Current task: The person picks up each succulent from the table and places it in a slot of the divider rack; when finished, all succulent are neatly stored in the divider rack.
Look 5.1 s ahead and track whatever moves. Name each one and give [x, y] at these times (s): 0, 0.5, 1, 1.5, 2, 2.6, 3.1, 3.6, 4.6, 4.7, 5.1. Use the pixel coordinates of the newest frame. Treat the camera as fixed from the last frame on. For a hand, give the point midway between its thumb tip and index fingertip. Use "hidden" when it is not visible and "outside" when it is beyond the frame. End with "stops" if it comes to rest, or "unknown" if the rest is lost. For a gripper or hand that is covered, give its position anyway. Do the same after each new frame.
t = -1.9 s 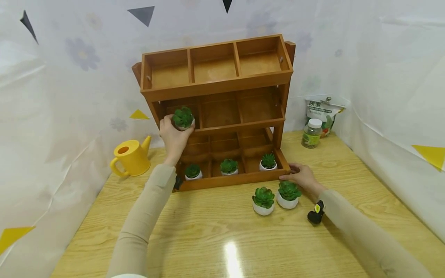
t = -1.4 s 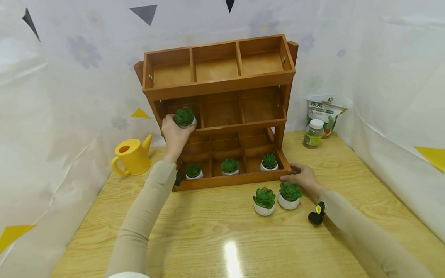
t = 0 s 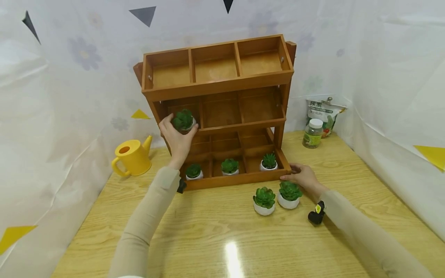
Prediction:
green succulent in white pot: [264, 201] [264, 201] [264, 201] [264, 201] [265, 200] [265, 201] [263, 201] [255, 193] [236, 162] [234, 159] [228, 148]
left hand: [188, 119] [229, 146] [262, 186] [267, 199] [268, 201] [268, 201] [267, 201] [259, 195] [239, 162] [238, 159] [231, 147]

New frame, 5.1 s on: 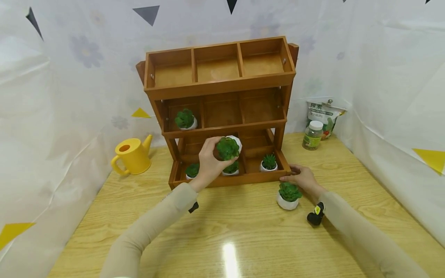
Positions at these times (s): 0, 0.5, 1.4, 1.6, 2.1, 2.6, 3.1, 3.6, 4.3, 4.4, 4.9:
green succulent in white pot: [229, 148] [224, 131] [221, 116] stops
left hand: [232, 147] [227, 130] [225, 115] [225, 114] [226, 114] [227, 115] [227, 115] [225, 113] [243, 117] [252, 123] [278, 161]

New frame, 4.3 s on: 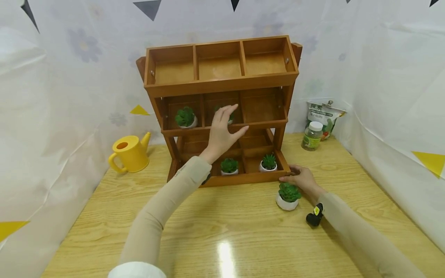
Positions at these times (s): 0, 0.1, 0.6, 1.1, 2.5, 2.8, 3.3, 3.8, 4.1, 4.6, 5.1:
green succulent in white pot: [288, 195] [288, 195] [288, 195] [288, 195] [282, 191] [280, 178] [277, 168] [273, 152] [269, 141] [266, 127] [264, 119]
left hand: [245, 116] [254, 123] [279, 162] [290, 185] [287, 190] [284, 178] [282, 168] [278, 152] [274, 141] [270, 127] [268, 118]

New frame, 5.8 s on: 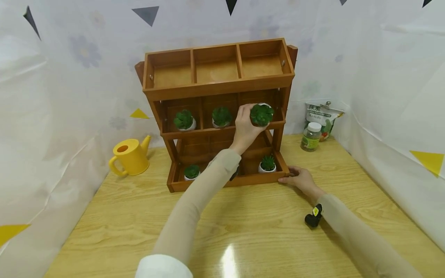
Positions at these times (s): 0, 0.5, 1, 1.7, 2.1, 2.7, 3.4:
left hand: [265, 114] [266, 112] [266, 109] [266, 109] [266, 110] [266, 111] [262, 134]

